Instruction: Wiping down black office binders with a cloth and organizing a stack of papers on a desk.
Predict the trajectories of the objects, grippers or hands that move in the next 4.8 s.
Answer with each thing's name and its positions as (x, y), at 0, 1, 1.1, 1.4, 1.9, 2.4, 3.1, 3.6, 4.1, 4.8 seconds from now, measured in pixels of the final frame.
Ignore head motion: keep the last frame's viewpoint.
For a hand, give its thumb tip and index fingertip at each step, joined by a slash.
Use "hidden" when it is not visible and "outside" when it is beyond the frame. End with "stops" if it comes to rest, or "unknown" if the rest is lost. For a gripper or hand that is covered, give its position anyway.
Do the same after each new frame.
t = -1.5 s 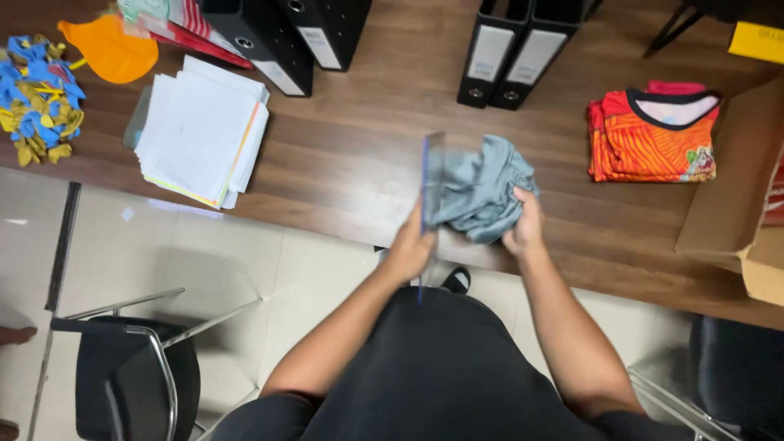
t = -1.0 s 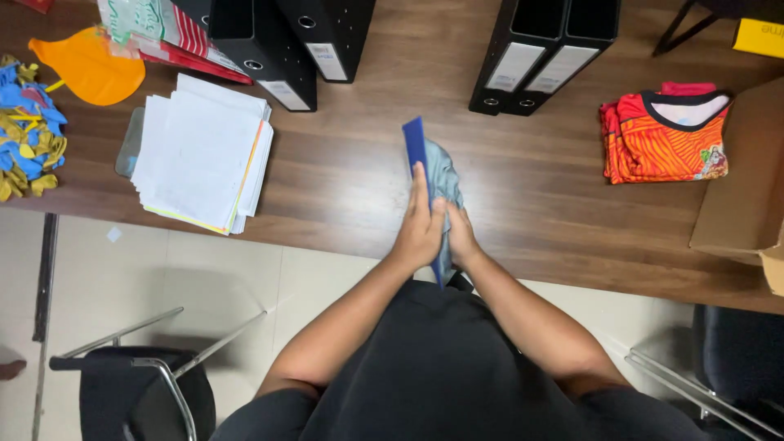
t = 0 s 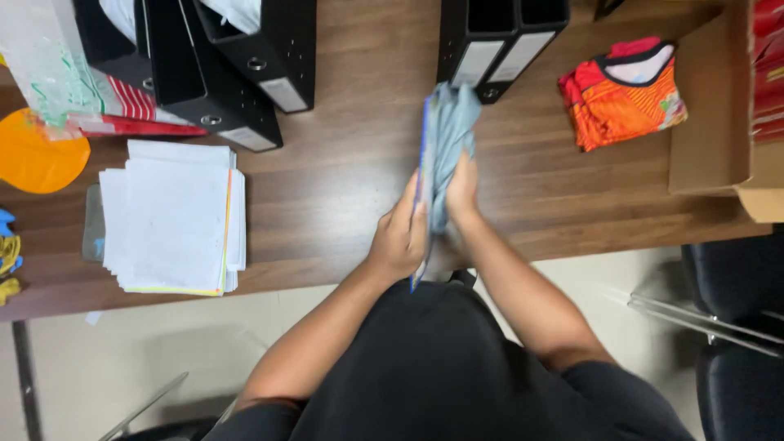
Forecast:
blue certificate folder: (424, 184) (514, 218) (502, 225) (517, 225) (486, 228) (425, 168) (351, 119) (428, 30) (464, 25) (439, 47)
grey-blue cloth: (451, 135) (553, 197) (550, 197) (549, 183) (511, 187) (496, 191) (497, 202) (493, 202) (481, 212) (455, 207)
left hand: (424, 205)/(420, 168) (467, 233)/(449, 198) (425, 213)/(394, 202) (460, 223)/(453, 210) (435, 212)/(439, 202) (381, 170)/(380, 163) (334, 153)/(328, 151) (406, 95)/(399, 98) (443, 120)/(437, 87) (413, 173)/(395, 151)
right hand: (462, 147)/(440, 143) (562, 220)/(553, 201) (560, 221)/(550, 204) (548, 211)/(565, 185) (516, 211)/(521, 187) (490, 223)/(489, 196) (461, 226)/(463, 201) (473, 224)/(474, 197) (496, 218)/(486, 193) (460, 220)/(453, 184)

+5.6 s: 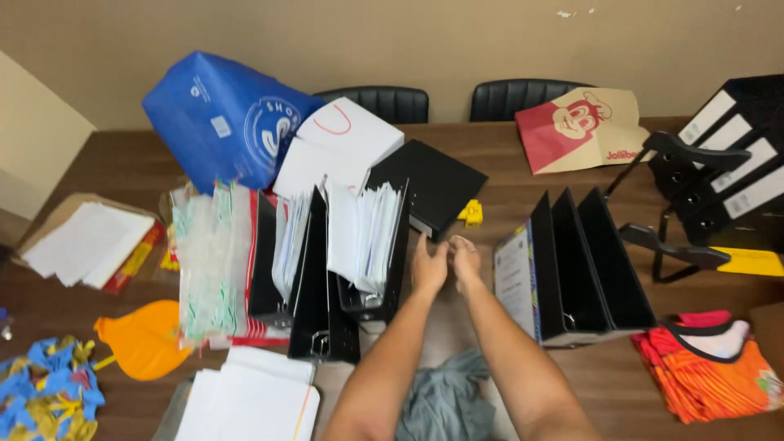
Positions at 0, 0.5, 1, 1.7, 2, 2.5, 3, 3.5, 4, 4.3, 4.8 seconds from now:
grey-blue cloth: (443, 398) (443, 398) (443, 398) (443, 398) (443, 398) (462, 329) (642, 428) (565, 435) (505, 399) (477, 382) (491, 378)
black lever-arch binder: (426, 186) (439, 181) (505, 75) (389, 250) (366, 349) outside outside (449, 425) outside outside outside
left hand: (445, 243)/(423, 232) (445, 264)/(438, 259) (461, 261)/(467, 257) (359, 374)/(362, 330) outside/(323, 416) outside outside (412, 429)/(386, 417) (416, 440)/(397, 406) outside/(402, 409) (420, 437)/(402, 404)
right hand: (458, 238)/(451, 236) (450, 211)/(456, 210) (512, 152)/(520, 136) outside/(426, 390) outside outside outside outside/(503, 408) (432, 383)/(470, 357) (413, 409)/(418, 374) (464, 391)/(458, 361)

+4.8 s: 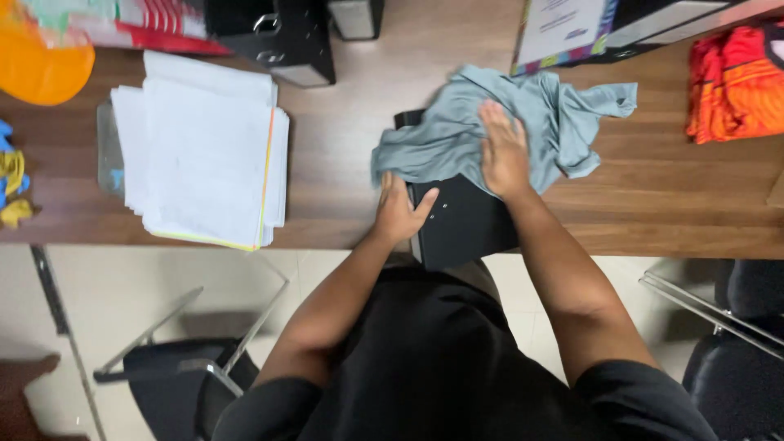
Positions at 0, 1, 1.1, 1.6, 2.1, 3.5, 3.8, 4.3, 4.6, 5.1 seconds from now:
grey-blue cloth: (502, 129) (518, 161) (514, 162) (515, 150) (517, 183) (624, 188) (686, 206) (460, 180) (435, 155) (416, 141)
black lever-arch binder: (463, 208) (456, 180) (456, 186) (451, 195) (458, 184) (486, 160) (462, 197) (418, 160) (417, 134) (402, 123)
left hand: (435, 191)/(412, 161) (422, 182)/(396, 146) (419, 183)/(396, 144) (426, 187)/(401, 144) (422, 183)/(400, 145) (463, 241)/(414, 210) (439, 256)/(439, 224) (405, 242)/(402, 216) (389, 230)/(358, 196) (377, 219)/(364, 198)
right hand: (485, 140)/(482, 106) (444, 215)/(452, 203) (434, 204)/(444, 189) (465, 189)/(467, 168) (452, 221)/(450, 208) (708, 174)/(672, 158) outside (428, 227)/(426, 213) (395, 204)/(418, 191) (367, 187)/(356, 169)

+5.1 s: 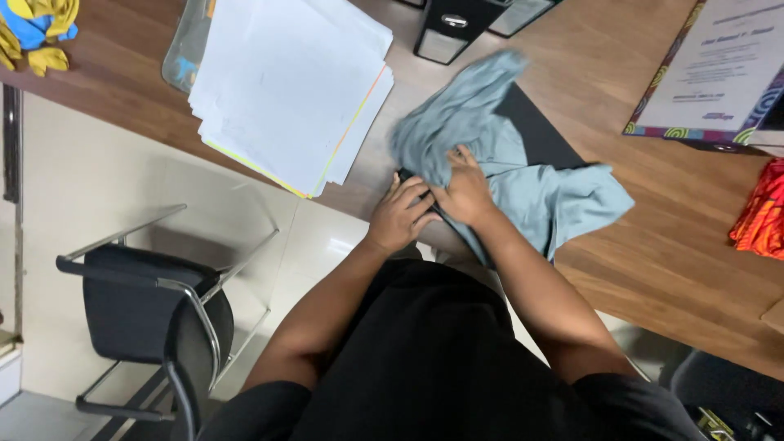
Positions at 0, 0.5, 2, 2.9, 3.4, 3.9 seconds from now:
grey-blue cloth: (496, 165) (503, 159) (629, 245) (717, 292) stops
black lever-arch binder: (508, 147) (503, 147) (516, 194) (525, 163) (530, 179) (540, 182)
left hand: (437, 224)/(435, 199) (425, 212)/(433, 194) (436, 220)/(457, 193) (473, 224)/(451, 178) (480, 230)/(445, 192) (514, 255)/(474, 215)
right hand: (434, 187)/(430, 165) (434, 171)/(453, 139) (650, 274)/(664, 262) (540, 241)/(531, 244) (568, 231)/(559, 239) (538, 257)/(529, 257)

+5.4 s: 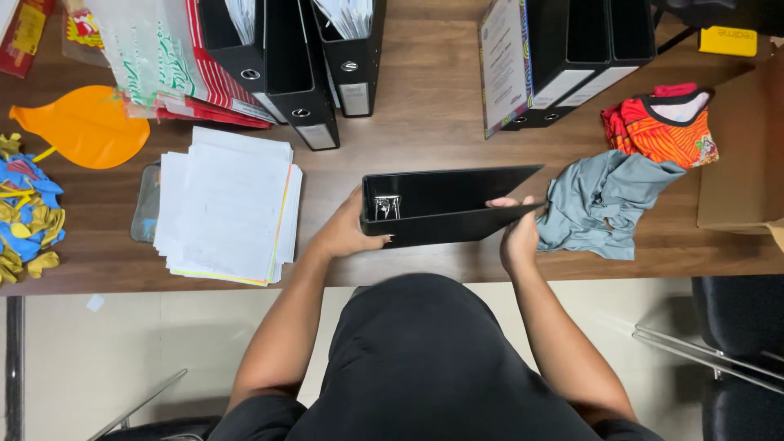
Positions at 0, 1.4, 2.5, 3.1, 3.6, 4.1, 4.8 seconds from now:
black lever-arch binder: (441, 206) (512, 52) (498, 125) stops
black lever-arch binder: (300, 76) (300, 76) (300, 76) (277, 90) (306, 237) (427, 237) (460, 217)
left hand: (386, 240)/(379, 185) (528, 111)/(489, 87) (367, 145)/(331, 116) (296, 142)/(268, 157) (199, 230)/(170, 230) (390, 219)/(374, 204) (438, 219)/(415, 199)
right hand: (534, 200)/(496, 203) (553, 120)/(564, 93) (461, 246)/(458, 223) (357, 166)/(361, 139) (360, 206)/(355, 188) (479, 241)/(469, 240) (586, 209)/(639, 188)

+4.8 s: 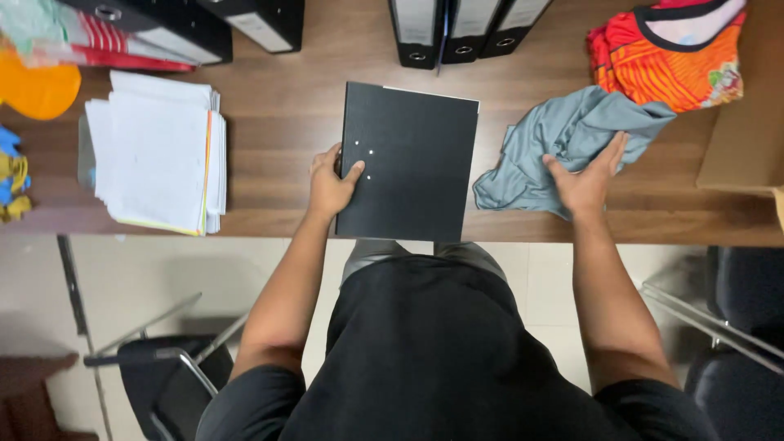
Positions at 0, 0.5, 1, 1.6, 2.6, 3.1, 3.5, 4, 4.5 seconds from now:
grey-blue cloth: (564, 153) (419, 179) (375, 133) (400, 104) (372, 209) (434, 222) (422, 226) (385, 151) (419, 161)
left hand: (360, 168)/(335, 144) (357, 199)/(326, 154) (349, 199)/(318, 155) (349, 194)/(321, 155) (344, 166)/(338, 155) (367, 158)/(339, 140) (369, 163)/(339, 139) stops
right hand: (548, 158)/(620, 131) (430, 195)/(435, 165) (374, 149)/(378, 98) (405, 111)/(410, 88) (367, 241)/(368, 201) (443, 252)/(424, 218) (439, 253)/(401, 233) (386, 175)/(384, 137) (417, 167)/(442, 137)

